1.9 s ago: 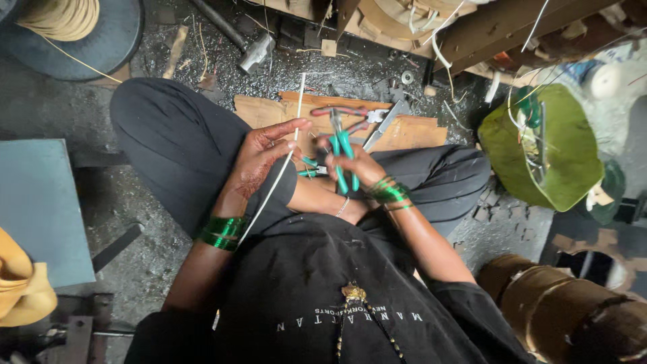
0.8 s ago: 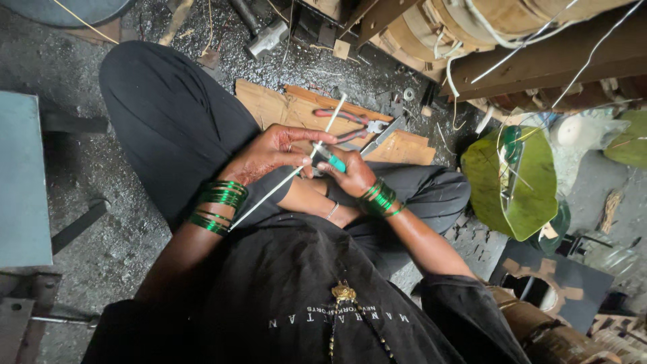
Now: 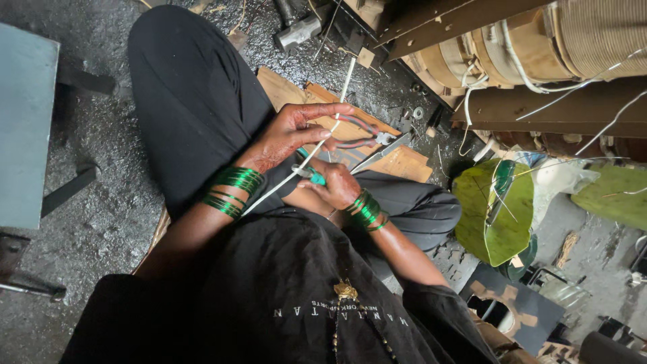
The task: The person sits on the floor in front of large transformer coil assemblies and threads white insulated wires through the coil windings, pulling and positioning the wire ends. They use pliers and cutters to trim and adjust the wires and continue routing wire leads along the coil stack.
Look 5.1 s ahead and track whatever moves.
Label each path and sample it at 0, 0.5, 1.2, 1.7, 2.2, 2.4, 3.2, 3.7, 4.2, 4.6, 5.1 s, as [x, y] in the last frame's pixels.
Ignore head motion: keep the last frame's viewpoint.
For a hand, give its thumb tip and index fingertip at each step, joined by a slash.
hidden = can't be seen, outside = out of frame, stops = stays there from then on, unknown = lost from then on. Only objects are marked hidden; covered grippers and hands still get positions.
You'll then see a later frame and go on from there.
teal-handled cutters: [311, 176] [312, 176] [317, 176] [342, 156] stops
long white insulating sleeve: [283, 183] [300, 187] [293, 185] [298, 197] stops
short white sleeve piece: hidden hidden hidden [356, 118] [431, 115] [426, 125] [448, 132] [439, 142] [436, 151] [502, 83] [512, 69]
short white sleeve piece: hidden hidden hidden [314, 161] outside outside [511, 53] [517, 56] [521, 56] [531, 34] [535, 29]
thin wire lead: hidden hidden hidden hidden [524, 73] [510, 62] [488, 72] [506, 87] [513, 94] [485, 104] [485, 94]
left hand: [327, 136]/[344, 108] [325, 127]/[338, 98] [323, 124]/[337, 95] [326, 152]/[343, 141] [618, 11]/[612, 1] [612, 17]/[593, 17] [564, 30]/[555, 39] [579, 36]/[565, 46] [582, 35]/[569, 45] [592, 34]/[578, 39] [594, 39]/[573, 48]
right hand: [299, 185]/[302, 162] [302, 184]/[300, 166] [306, 186]/[307, 169] [353, 149]/[351, 129] [426, 124]/[438, 111] [432, 126]/[447, 109] [460, 135]/[464, 119] [455, 146]/[454, 124] [467, 147]/[464, 126] [548, 74]/[539, 55] [553, 63]/[538, 53]

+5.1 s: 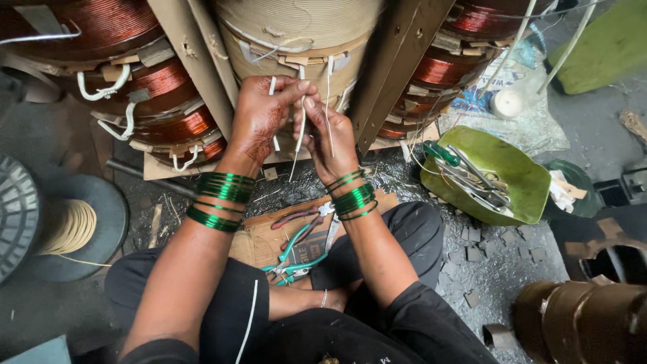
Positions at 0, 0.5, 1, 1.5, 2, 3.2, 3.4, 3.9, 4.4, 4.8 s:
short white sleeve piece: [302, 125] [304, 117] [307, 106] [308, 97] [304, 96] [295, 84] [298, 79] stops
short white sleeve piece: [274, 109] [274, 90] [276, 105] [277, 86] [267, 77] [273, 77] [274, 125] [314, 152] [345, 174] [344, 173]
thin wire lead: [297, 154] [302, 151] [305, 149] [310, 144] [308, 141] [287, 114] [291, 117] [293, 138] stops
left hand: [306, 82]/[311, 90] [310, 77]/[307, 91] [309, 80]/[311, 84] [313, 74]/[312, 78] [314, 74]/[302, 79] [298, 65]/[312, 78] [301, 88]/[317, 103] [284, 99]/[308, 107] [316, 86]/[333, 87] [329, 72]/[342, 80]
right hand: [312, 105]/[301, 108] [306, 106]/[295, 106] [308, 113]/[301, 117] [312, 111]/[300, 113] [312, 121]/[303, 120] [302, 121]/[286, 133] [304, 123]/[286, 136] [311, 142]/[295, 139] [353, 154]/[352, 147] [344, 161]/[342, 152]

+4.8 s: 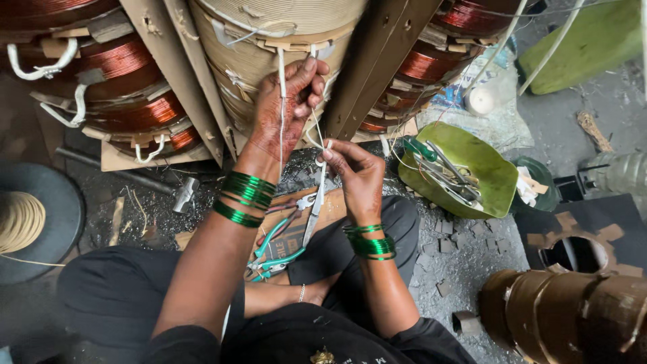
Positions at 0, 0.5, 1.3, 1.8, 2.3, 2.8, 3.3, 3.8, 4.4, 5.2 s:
short white sleeve piece: [325, 167] [328, 174] [323, 105] [327, 91] [328, 68] [330, 80] [335, 87] [349, 90] [341, 84] [348, 83]
thin wire lead: [315, 116] [315, 125] [323, 126] [331, 128] [331, 105] [333, 105] [343, 114] [355, 117] [350, 115] [357, 110]
left hand: [310, 60]/[324, 69] [311, 61]/[324, 73] [315, 60]/[330, 61] [328, 60]/[326, 62] [323, 69]/[338, 67] [325, 62]/[335, 61] [332, 59]/[331, 61] [330, 55]/[342, 55] [326, 70]/[342, 63] [327, 55]/[339, 54]
right hand: [324, 154]/[322, 145] [322, 164]/[320, 150] [321, 82]/[338, 78] [324, 106]/[324, 110] [337, 92]/[321, 102] [340, 111]/[328, 122] [349, 120]/[340, 137] [363, 123]/[358, 143] [361, 123]/[355, 140] [364, 120]/[356, 137]

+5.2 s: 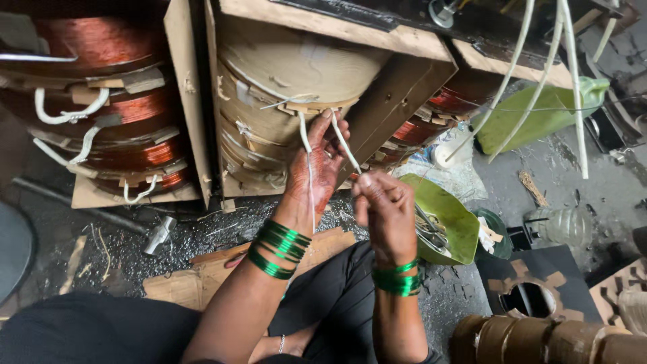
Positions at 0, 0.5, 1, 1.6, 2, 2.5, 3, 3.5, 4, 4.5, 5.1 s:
short white sleeve piece: [304, 131] [304, 131] [304, 131] [300, 138] [318, 132] hidden hidden hidden hidden [319, 133] hidden
short white sleeve piece: [345, 144] [330, 146] [324, 135] [311, 121] [306, 115] [300, 111] [294, 106] [289, 102] [310, 114] stops
thin wire lead: [311, 188] [311, 188] [311, 188] [314, 201] [341, 218] hidden hidden hidden [350, 170] [324, 178] [318, 172]
thin wire lead: [359, 173] [338, 173] [328, 175] [306, 166] [305, 143] hidden hidden hidden [301, 130] stops
left hand: [325, 117]/[334, 117] [321, 127]/[332, 129] [317, 139]/[331, 145] [276, 124]/[285, 117] [274, 143]/[292, 145] [275, 139]/[271, 139] unknown
right hand: [360, 179]/[351, 193] [342, 183]/[332, 196] [333, 182]/[317, 181] [312, 143]/[301, 140] [305, 135]/[301, 135] [286, 149]/[280, 148] [273, 56]/[263, 67] [286, 125]/[276, 118] [301, 133]/[314, 130] [310, 127]/[298, 136] [308, 125]/[303, 135]

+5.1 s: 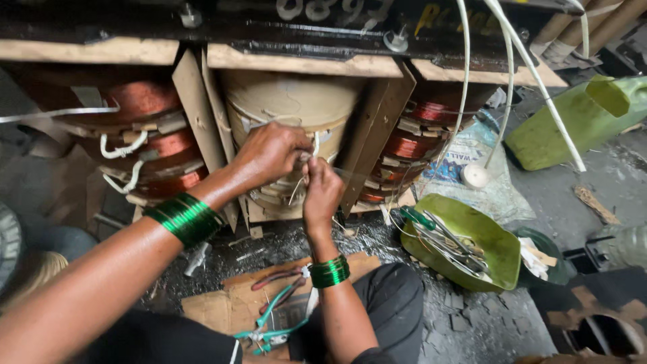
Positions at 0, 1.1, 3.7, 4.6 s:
teal-handled cutters: [274, 320] [274, 320] [265, 314] [293, 192]
thin wire lead: [297, 186] [324, 168] hidden [333, 158]
thin wire lead: [308, 160] [319, 163] hidden [324, 166]
left hand: [298, 152]/[309, 150] [304, 151]/[315, 149] [307, 152]/[308, 145] [315, 156]/[306, 155]
right hand: [314, 155]/[312, 165] [324, 165]/[333, 169] [276, 331]/[262, 309] [289, 194]/[291, 180]

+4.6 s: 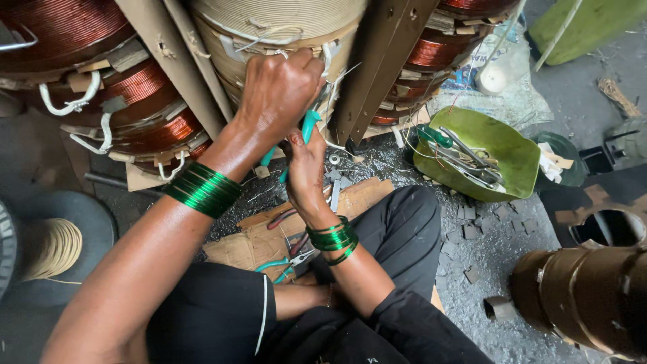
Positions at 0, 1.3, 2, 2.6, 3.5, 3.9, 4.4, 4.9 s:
teal-handled cutters: [301, 131] [309, 243] [311, 251] [510, 182] [454, 167] [486, 141] [445, 163] [423, 177]
short white sleeve piece: [327, 59] [314, 59] [299, 67] [287, 74] [287, 74] [287, 74] [287, 74] hidden
long thin copper wire: hidden hidden hidden [412, 117] [418, 155] [411, 114] [404, 169] [396, 241]
left hand: [318, 76]/[306, 77] [319, 77]/[304, 68] [313, 84]/[290, 76] [418, 138]/[411, 125] [418, 171]/[420, 175] [429, 134]/[418, 123] [408, 179]/[413, 191] [409, 192]/[414, 199]
right hand: [292, 129]/[290, 111] [295, 250]/[298, 245] [293, 253]/[295, 242] [470, 191]/[473, 177] [449, 183]/[451, 168] [472, 158]/[480, 152] [437, 179]/[426, 157] [426, 190]/[431, 177]

